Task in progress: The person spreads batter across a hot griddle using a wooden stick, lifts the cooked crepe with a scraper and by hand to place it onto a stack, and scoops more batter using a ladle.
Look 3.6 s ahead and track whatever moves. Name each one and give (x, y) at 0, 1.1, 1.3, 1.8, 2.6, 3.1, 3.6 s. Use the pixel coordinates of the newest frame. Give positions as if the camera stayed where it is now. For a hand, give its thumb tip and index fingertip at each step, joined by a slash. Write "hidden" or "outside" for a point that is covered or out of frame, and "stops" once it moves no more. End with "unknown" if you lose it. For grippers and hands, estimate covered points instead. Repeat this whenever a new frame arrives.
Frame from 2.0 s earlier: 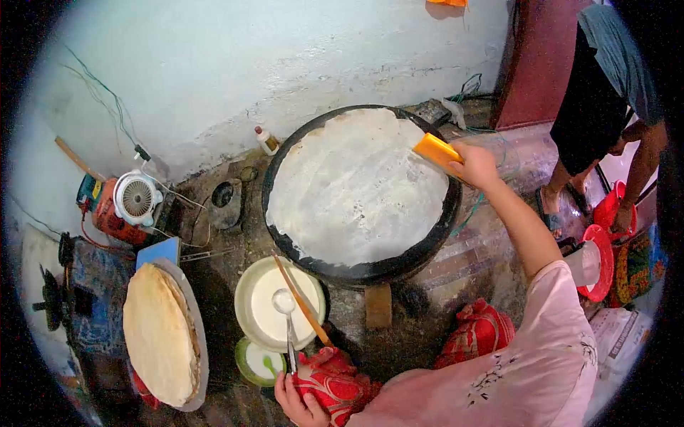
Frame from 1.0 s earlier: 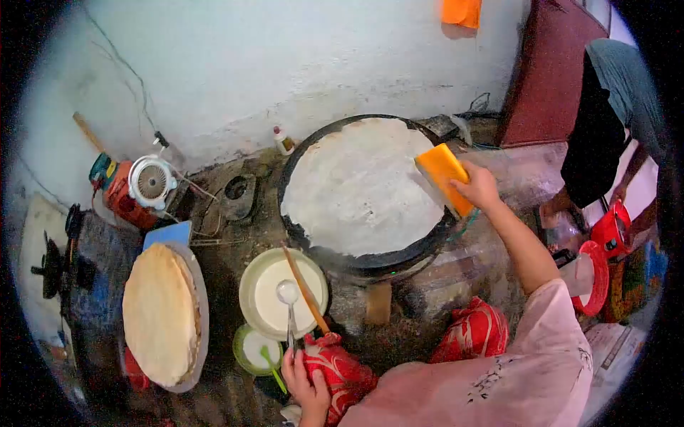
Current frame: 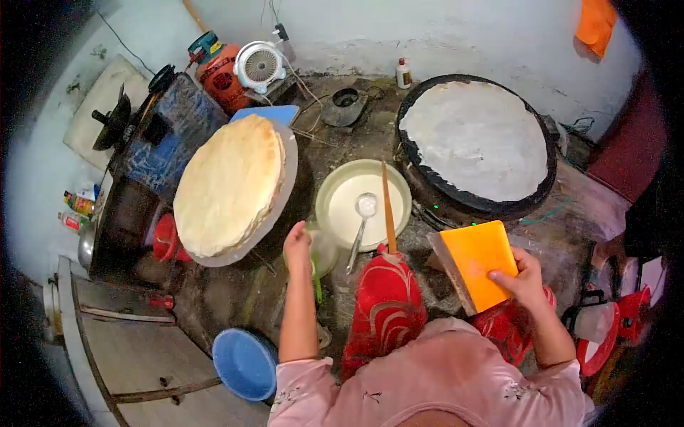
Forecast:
orange plastic scraper: (476, 265) (556, 198) (522, 221) (507, 267) (475, 271) (504, 251) (511, 249)
left hand: (309, 232)/(303, 223) (365, 270)/(352, 252) (340, 260)/(334, 252) (327, 280)/(317, 281) (324, 277)/(315, 278) (327, 271)/(321, 258) (393, 274)/(373, 248)
right hand: (493, 274)/(496, 253) (560, 199)/(566, 196) (539, 220)/(540, 212) (519, 266)/(524, 249) (490, 272)/(495, 257) (510, 257)/(517, 237) (516, 252)/(521, 234)

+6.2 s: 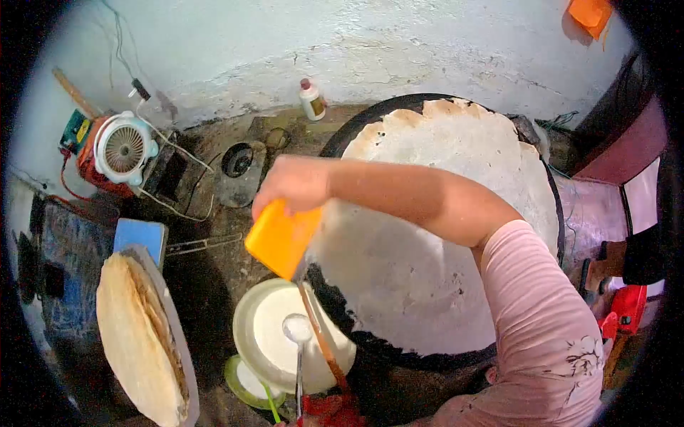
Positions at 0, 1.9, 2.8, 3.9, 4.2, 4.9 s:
orange plastic scraper: (283, 237) (302, 186) (579, 262) (386, 399) (413, 378) (466, 367)
large thin crepe: (422, 240) (422, 240) (422, 240) (422, 240) (422, 240) (461, 200)
left hand: outside outside outside outside outside (437, 320)/(433, 314)
right hand: (286, 235)/(259, 235) (319, 161)/(295, 152) (581, 267)/(591, 251) (414, 405)/(402, 400) (446, 390)/(441, 382) (482, 375)/(475, 368)

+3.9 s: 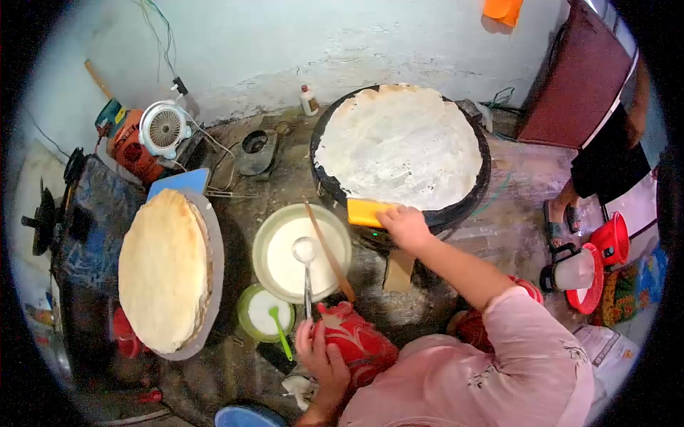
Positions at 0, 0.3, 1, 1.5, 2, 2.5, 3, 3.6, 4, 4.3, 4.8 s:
orange plastic scraper: (371, 215) (381, 184) (414, 189) (379, 177) (383, 170) (414, 204) (449, 219) (466, 221) (460, 246) (391, 130) (264, 52)
large thin crepe: (400, 147) (400, 147) (413, 121) (415, 114) (417, 108) (423, 115) (431, 113) (387, 167) (369, 169) (290, 199) (222, 133)
left hand: (333, 342)/(322, 324) (339, 311)/(321, 291) (388, 159)/(386, 158) (388, 127)/(385, 125) (398, 106)/(396, 102) (405, 164)/(412, 154) (372, 141)/(375, 135) (340, 223)/(339, 227) (299, 177)/(296, 176) (191, 174)/(193, 165) (96, 138)/(99, 134)
right hand: (392, 224)/(382, 214) (406, 198)/(398, 184) (430, 196)/(421, 187) (387, 181)/(383, 177) (370, 177)/(370, 175) (432, 213)/(422, 203) (478, 230)/(471, 214) (494, 218)/(480, 206) (462, 199)/(458, 183) (388, 80)/(392, 51) outside

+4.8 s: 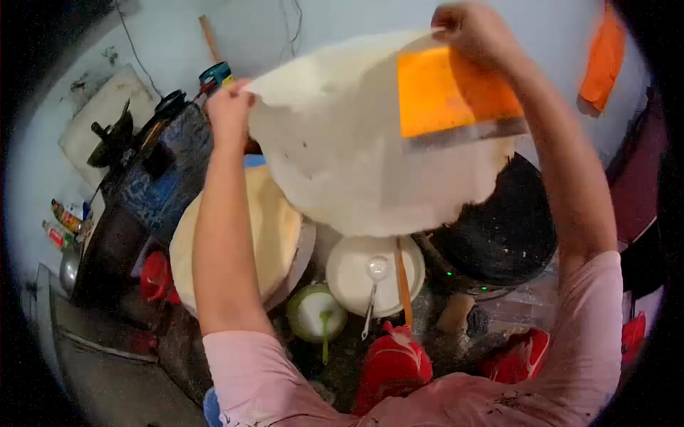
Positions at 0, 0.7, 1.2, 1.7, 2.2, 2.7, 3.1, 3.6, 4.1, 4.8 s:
orange plastic scraper: (457, 94) (354, 275) (282, 233) (274, 238) stops
large thin crepe: (369, 139) (237, 239) stops
small green bowl with green spoon: (317, 313) (317, 313) (317, 313) (317, 313) (318, 312) (309, 341) (375, 354) (589, 316) (571, 352) (553, 372)
left hand: (248, 86)/(248, 84) (210, 303)/(213, 292) (215, 313)/(210, 296) (306, 372)/(294, 372) (320, 342)/(318, 342) (298, 367)/(299, 369) (337, 394)/(339, 394) (554, 353)/(555, 348) (527, 335)/(523, 320) (434, 346)/(430, 331)
right hand: (448, 34)/(442, 23) (341, 231)/(341, 220) (292, 230)/(290, 227) (418, 307)/(417, 303) (458, 342)/(455, 341) (464, 336)/(462, 334) (467, 379)/(462, 369) (584, 355)/(582, 353) (563, 375)/(563, 373) (555, 375)/(559, 372)

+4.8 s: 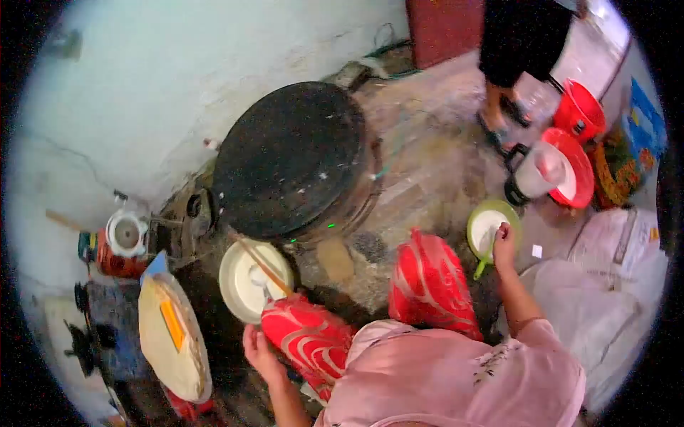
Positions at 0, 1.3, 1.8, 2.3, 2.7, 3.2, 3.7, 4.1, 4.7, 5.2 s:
small green bowl with green spoon: (493, 230) hidden hidden hidden (542, 178) stops
long wooden spreading stick: (263, 266) (266, 272) (232, 275) (281, 164) (296, 197) (242, 255) (244, 243) (248, 236) stops
metal ladle: (262, 284) (263, 288) (239, 298) (244, 296) (248, 293) (247, 291) (250, 295) (252, 295) (244, 279) (254, 290)
left hand: (261, 335)/(252, 324) (279, 318)/(280, 317) (256, 327)/(249, 323) (266, 336)/(261, 332) (265, 334)/(261, 332) (270, 319)/(275, 325) (264, 312)/(269, 312) (261, 319)/(264, 320) (256, 299)/(257, 302) (259, 319)/(260, 318)
right hand: (499, 231)/(502, 224) (318, 284)/(314, 275) (272, 272)/(254, 267) (294, 202)/(295, 184) (334, 241)/(325, 225) (296, 278)/(289, 269) (303, 267)/(297, 263) (312, 261)/(303, 256) stops

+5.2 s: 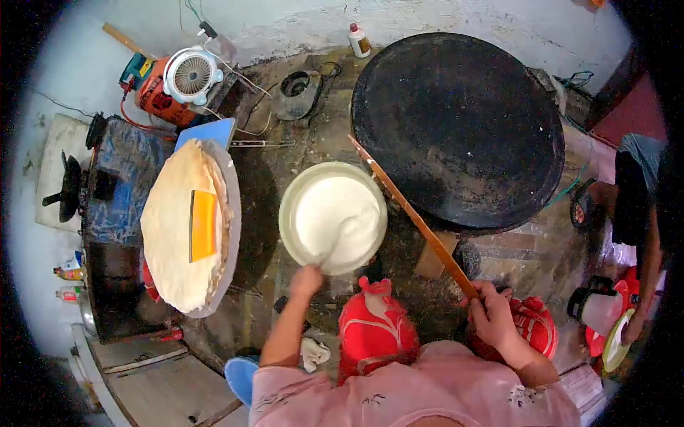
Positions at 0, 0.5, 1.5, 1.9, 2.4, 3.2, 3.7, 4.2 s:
long wooden spreading stick: (415, 218) (410, 224) (402, 232) (405, 229) (404, 230) (409, 223) (405, 223) (400, 230)
metal ladle: (337, 241) (316, 234) (330, 237) (339, 244) (324, 225) (328, 249) (321, 249) (310, 246)
left hand: (318, 271)/(317, 267) (302, 270)/(301, 267) (327, 264)/(322, 264) (331, 269)/(335, 272) (321, 268)/(317, 269) (314, 278)/(328, 279) (314, 282)/(311, 279) (314, 280)/(312, 281)
right hand: (477, 299)/(471, 286) (471, 306)/(468, 292) (458, 309)/(460, 294) (461, 307)/(463, 294) (459, 310)/(463, 295) (462, 305)/(464, 295) (463, 301)/(462, 293) (457, 305)/(457, 294)

